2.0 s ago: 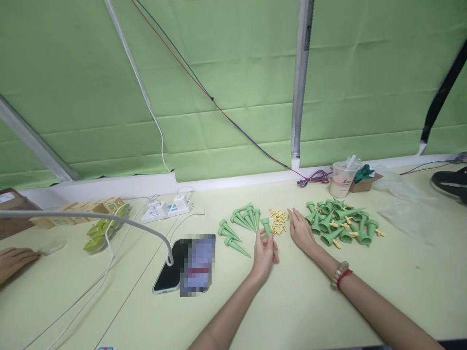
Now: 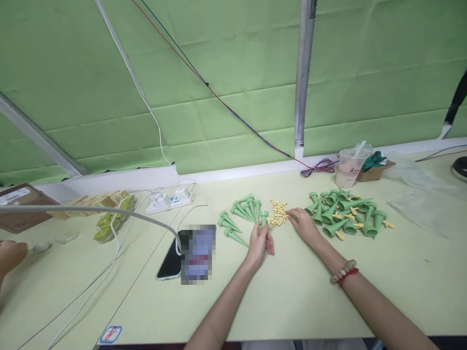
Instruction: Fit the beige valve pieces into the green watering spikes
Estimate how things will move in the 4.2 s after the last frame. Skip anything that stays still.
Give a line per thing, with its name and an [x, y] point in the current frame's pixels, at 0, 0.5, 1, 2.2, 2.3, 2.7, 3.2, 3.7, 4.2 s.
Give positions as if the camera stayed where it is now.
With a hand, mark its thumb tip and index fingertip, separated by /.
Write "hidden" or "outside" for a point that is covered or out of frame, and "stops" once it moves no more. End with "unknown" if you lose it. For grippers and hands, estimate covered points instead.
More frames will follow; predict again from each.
beige valve piece: [286, 216] [287, 210] [284, 209] [279, 221] [278, 220] [281, 211] [278, 215] stops
left hand: [271, 222]/[268, 225] [267, 221]/[268, 222] [267, 220]/[272, 223] [278, 227]/[278, 224] [277, 225]/[277, 223] [268, 219]/[268, 219] [274, 222]/[275, 221] [273, 226]/[276, 230] [274, 225]/[275, 224]
right hand: [290, 216]/[284, 214] [288, 210]/[285, 208] [283, 210]/[281, 210] [275, 221]/[274, 217] [276, 220]/[275, 216] [282, 212]/[280, 208] [280, 216]/[278, 212] [278, 215]/[278, 222] [279, 215]/[278, 219]

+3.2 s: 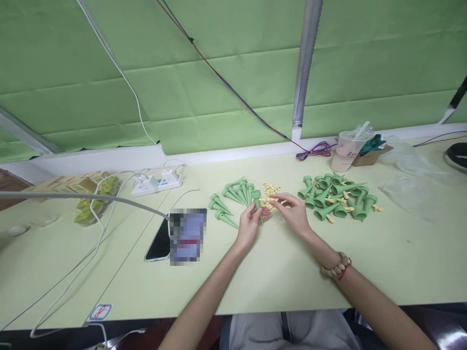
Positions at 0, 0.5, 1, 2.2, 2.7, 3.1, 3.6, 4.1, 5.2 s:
green watering spike: [258, 201] [261, 202] [260, 201] [263, 202] [263, 202] [263, 200] [262, 200] [261, 201] [318, 184]
left hand: [264, 207]/[265, 205] [263, 211]/[266, 214] [264, 209]/[265, 208] [264, 210]/[267, 208] [263, 210]/[264, 202] [262, 209]/[265, 205] [264, 209]/[267, 209] [256, 209]/[261, 202] [255, 210]/[258, 202]
right hand: [271, 200]/[269, 197] [269, 199]/[269, 207] [270, 200]/[269, 203] [271, 200]/[273, 212] [270, 199]/[274, 213] [270, 201]/[274, 214] [269, 204]/[272, 213] [269, 198]/[271, 214] [317, 185]/[317, 174]

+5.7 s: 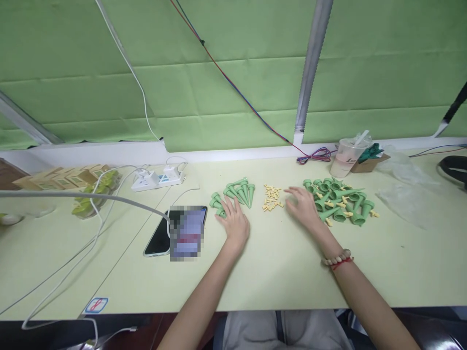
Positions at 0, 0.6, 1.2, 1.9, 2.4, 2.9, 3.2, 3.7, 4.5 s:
green watering spike: [251, 193] [251, 193] [255, 208] [261, 212] [256, 206] [262, 207] [263, 206] stops
beige valve piece: hidden [279, 204] [279, 204] [282, 198] [280, 198] [280, 197] [279, 193] [283, 195] [276, 200]
left hand: [238, 215]/[235, 198] [251, 214]/[251, 202] [254, 201]/[251, 193] [264, 204]/[265, 204] [253, 200]/[263, 199] [265, 209]/[264, 199] [266, 209]/[264, 201] [264, 205]/[261, 198] [267, 206]/[264, 203]
right hand: [290, 199]/[286, 190] [282, 207]/[278, 205] [281, 206]/[278, 202] [281, 196]/[283, 198] [279, 196]/[279, 196] [279, 195]/[276, 194] [280, 194]/[276, 195] [290, 188]/[287, 194] [276, 198]/[279, 196]

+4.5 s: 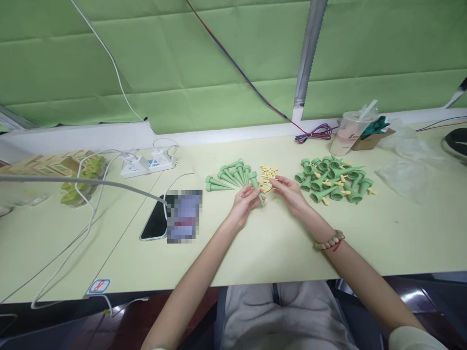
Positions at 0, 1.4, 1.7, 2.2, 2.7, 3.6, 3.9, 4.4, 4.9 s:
beige valve piece: [271, 182] [268, 183] [267, 184] [264, 188] [265, 186] [260, 186] stops
left hand: [261, 189]/[258, 185] [263, 190]/[263, 187] [264, 191]/[264, 189] [260, 193]/[261, 194] [263, 193]/[264, 192] [255, 192]/[256, 193] [256, 189]/[258, 190] [255, 189]/[260, 193] [256, 189]/[257, 189]
right hand: [271, 180]/[273, 178] [268, 183]/[266, 179] [268, 184]/[266, 182] [264, 187]/[265, 188] [266, 188]/[263, 187] [264, 188]/[260, 183] [262, 191]/[258, 188] [261, 190]/[260, 192] [260, 187]/[260, 190]

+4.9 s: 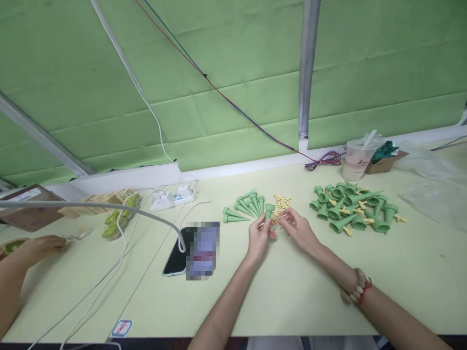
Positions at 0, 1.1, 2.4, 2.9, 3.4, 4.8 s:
green watering spike: [268, 213] [272, 214] [273, 219] [276, 218] [280, 219] [277, 216]
beige valve piece: [275, 218] [278, 216] [281, 219] [282, 218] [286, 222] [281, 218]
left hand: [274, 218]/[275, 218] [278, 218]/[275, 227] [278, 219]/[277, 230] [283, 223]/[284, 225] [283, 226]/[283, 223] [280, 221]/[284, 222]
right hand: [278, 216]/[278, 219] [280, 218]/[278, 223] [282, 221]/[279, 221] [284, 218]/[289, 229] [283, 219]/[295, 226] [280, 219]/[285, 227]

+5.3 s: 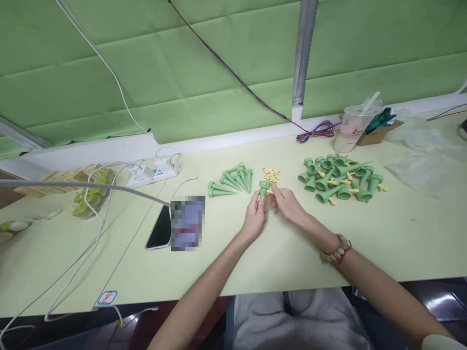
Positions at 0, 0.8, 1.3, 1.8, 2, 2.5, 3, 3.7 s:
green watering spike: [263, 191] [242, 190] [247, 191] [249, 191] [249, 191] [249, 191] [249, 192] [255, 191]
beige valve piece: [269, 193] [248, 184] [252, 186] [254, 187] [254, 187] [255, 187] [254, 187] [260, 189]
beige valve piece: hidden hidden hidden [276, 189] [276, 188] [276, 187] [264, 194] [266, 191]
left hand: [268, 196]/[269, 193] [250, 188]/[247, 190] [252, 187]/[249, 192] [254, 187]/[252, 193] [254, 188]/[252, 195] [253, 187]/[252, 195] [254, 187]/[253, 194] [258, 188]/[258, 197]
right hand: [268, 185]/[273, 201] [279, 184]/[276, 182] [277, 188]/[270, 184] [278, 189]/[276, 187] [278, 189]/[276, 185] [278, 187]/[276, 189] [267, 197]/[262, 194] [269, 195]/[264, 192]

